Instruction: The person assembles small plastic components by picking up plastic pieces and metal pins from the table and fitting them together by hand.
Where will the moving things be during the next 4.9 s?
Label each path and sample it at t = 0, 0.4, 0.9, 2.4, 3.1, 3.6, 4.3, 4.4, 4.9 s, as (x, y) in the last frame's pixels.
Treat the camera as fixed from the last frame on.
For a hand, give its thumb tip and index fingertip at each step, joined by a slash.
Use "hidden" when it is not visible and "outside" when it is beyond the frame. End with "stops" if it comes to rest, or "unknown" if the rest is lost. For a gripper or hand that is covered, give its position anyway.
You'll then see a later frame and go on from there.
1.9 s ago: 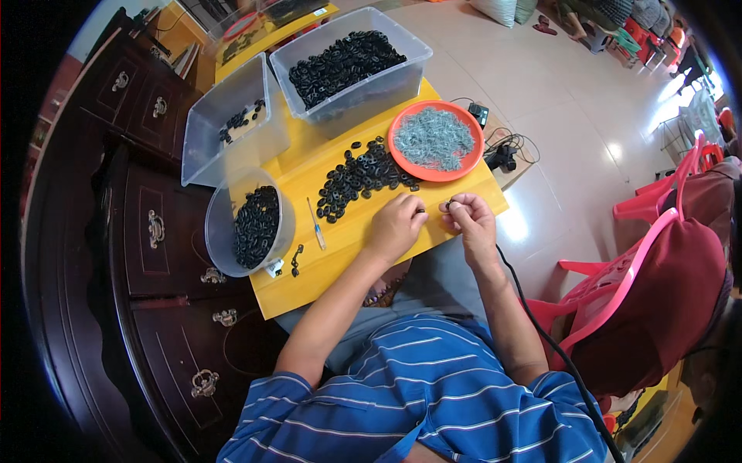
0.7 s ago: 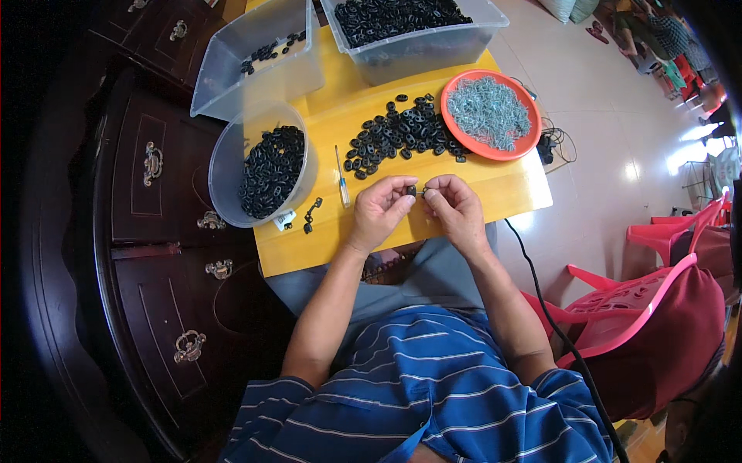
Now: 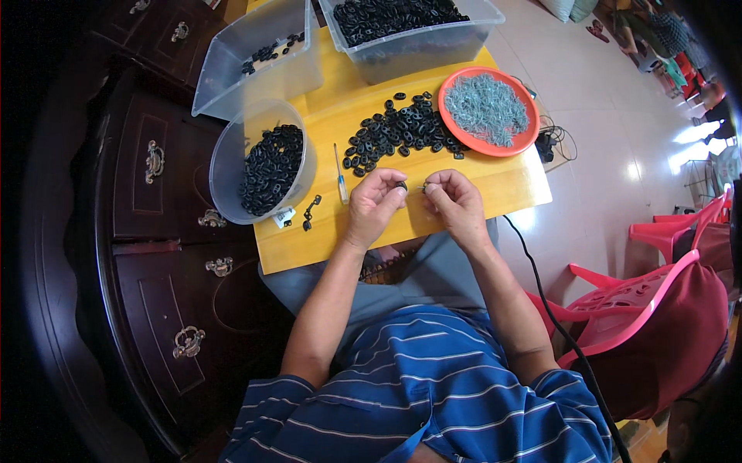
black oval plastic shell: (400, 185) (402, 183) (401, 181) (417, 190) (416, 191) (416, 190) (418, 195) stops
left hand: (401, 191)/(403, 179) (402, 187)/(404, 178) (400, 183)/(404, 173) (419, 204)/(422, 185) (417, 203)/(421, 184) (418, 202)/(421, 182) (424, 204)/(424, 178) (421, 203)/(422, 181) (423, 204)/(425, 185)

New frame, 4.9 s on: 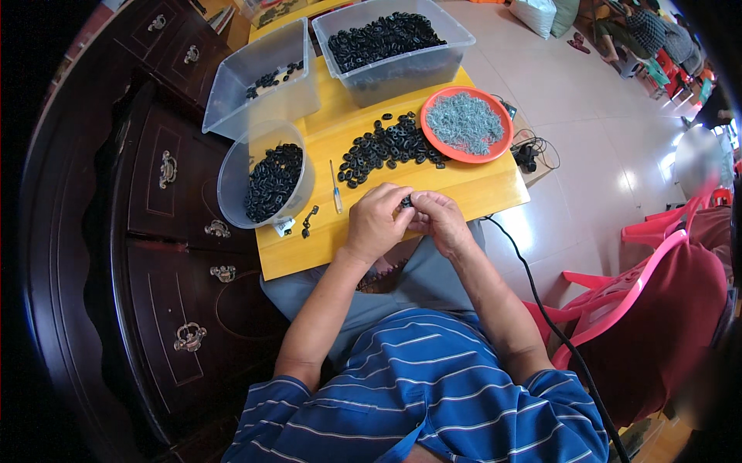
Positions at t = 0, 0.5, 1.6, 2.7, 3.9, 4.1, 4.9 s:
left hand: (409, 208)/(410, 191) (410, 206)/(412, 191) (415, 199)/(416, 184) (413, 201)/(414, 188) (389, 189)/(389, 179) (399, 207)/(399, 201) (395, 208)/(397, 202)
right hand: (416, 195)/(410, 200) (421, 195)/(413, 199) (425, 189)/(419, 193) (423, 188)/(419, 197) (442, 175)/(443, 168) (442, 172)/(444, 167) (434, 182)/(445, 180)

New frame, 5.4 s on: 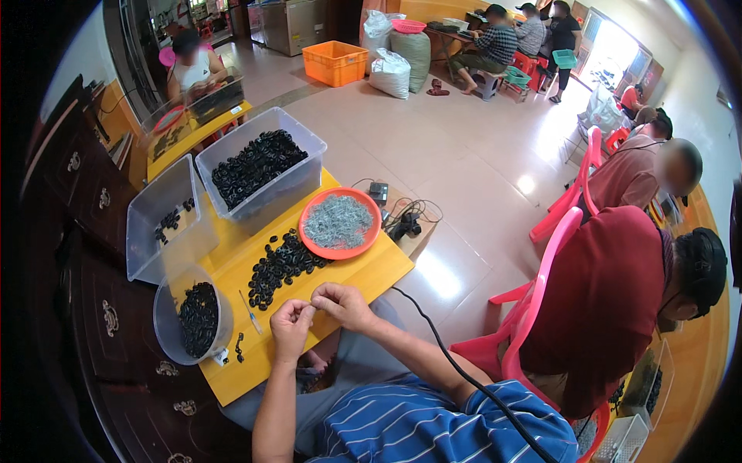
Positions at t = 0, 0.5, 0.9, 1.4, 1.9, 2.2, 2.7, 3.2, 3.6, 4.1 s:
small black plastic insert: hidden (321, 296) (342, 281) (358, 264) (356, 264) (356, 264) (357, 264) (342, 279) (318, 294) (318, 295)
left hand: (312, 307)/(311, 308) (318, 298)/(318, 301) (328, 283)/(327, 284) (337, 253)/(336, 252) (334, 254)/(332, 254) (337, 261)/(333, 258) (341, 263)/(336, 260) (317, 287)/(318, 287) (307, 293)/(309, 293) (311, 294)/(313, 294)
right hand: (316, 301)/(316, 301) (326, 296)/(323, 294) (346, 279)/(340, 278) (362, 264)/(356, 262) (360, 266)/(354, 263) (360, 266)/(354, 262) (361, 265)/(355, 262) (346, 274)/(343, 269) (321, 293)/(320, 291) (320, 294)/(321, 288)

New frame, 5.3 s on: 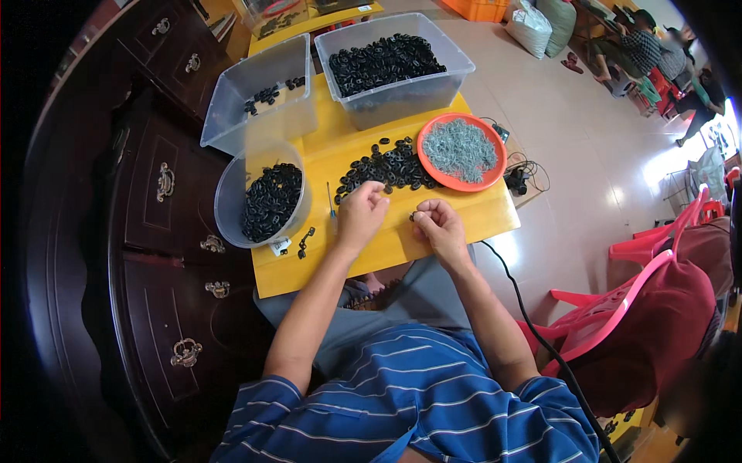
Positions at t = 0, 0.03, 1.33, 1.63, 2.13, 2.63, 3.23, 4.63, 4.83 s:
small black plastic insert: (413, 216) (413, 216) (414, 220) (414, 219) (406, 212) (409, 191) (412, 191) (401, 221) (395, 224)
black oval plastic shell: hidden hidden (379, 209) (384, 214) (382, 213) (410, 234) (413, 236) (381, 220) (384, 222)
left hand: (386, 201)/(381, 191) (387, 199)/(382, 190) (377, 211)/(378, 199) (379, 214)/(382, 206) (379, 214)/(382, 202) (404, 233)/(411, 227) (408, 241)/(414, 230) (383, 231)/(384, 213) (385, 232)/(387, 214)
right hand: (417, 213)/(420, 210) (417, 213)/(420, 210) (418, 216)/(417, 216) (417, 216)/(416, 217) (410, 208)/(409, 207) (415, 193)/(410, 189) (420, 195)/(414, 191) (406, 216)/(404, 215) (402, 222)/(399, 220)

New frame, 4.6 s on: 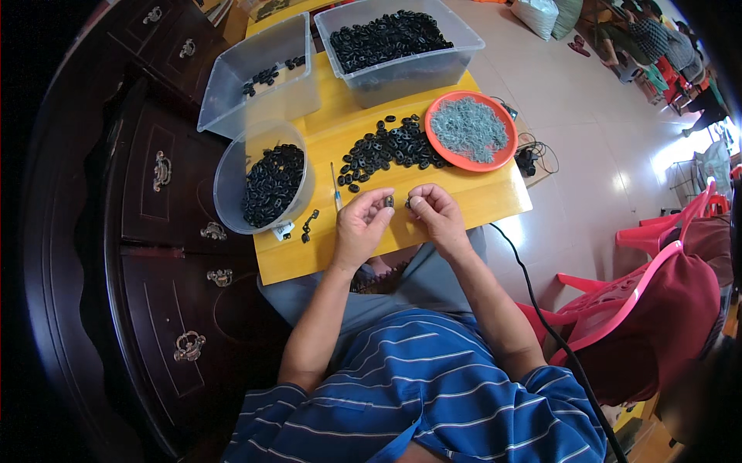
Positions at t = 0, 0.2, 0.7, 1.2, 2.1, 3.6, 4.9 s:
black oval plastic shell: (388, 201) (392, 203) (395, 204) (396, 206) (400, 204) (403, 204) hidden
left hand: (391, 212)/(392, 194) (393, 213)/(395, 195) (394, 214)/(397, 195) (395, 215)/(401, 199) (405, 213)/(403, 192) (407, 209)/(407, 194) (372, 178)/(367, 169)
right hand: (415, 197)/(413, 196) (410, 203)/(407, 201) (408, 203)/(407, 203) (408, 204)/(405, 204) (410, 199)/(405, 204) (413, 201)/(412, 206) (408, 203)/(406, 211)

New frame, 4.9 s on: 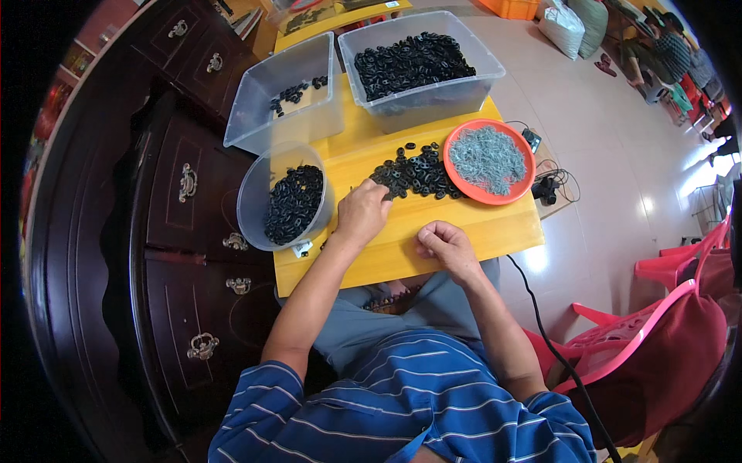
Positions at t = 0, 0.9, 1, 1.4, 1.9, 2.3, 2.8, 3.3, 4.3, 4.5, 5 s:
small black plastic insert: hidden hidden (455, 218) (486, 210) (485, 210) (487, 207) (487, 207) (488, 207) (428, 230) stops
left hand: (389, 203)/(385, 195) (449, 224)/(453, 218) (452, 218)/(455, 210) (476, 189)/(479, 187) (476, 190)/(478, 189) (471, 192)/(470, 191) (470, 203)/(468, 200) (468, 220)/(464, 214) (415, 233)/(413, 220) stops
right hand: (422, 232)/(420, 239) (456, 216)/(447, 223) (463, 218)/(455, 223) (490, 214)/(486, 211) (490, 211)/(487, 207) (491, 210)/(487, 203) (491, 210)/(486, 204) (491, 210)/(487, 202) (432, 232)/(430, 226) stops

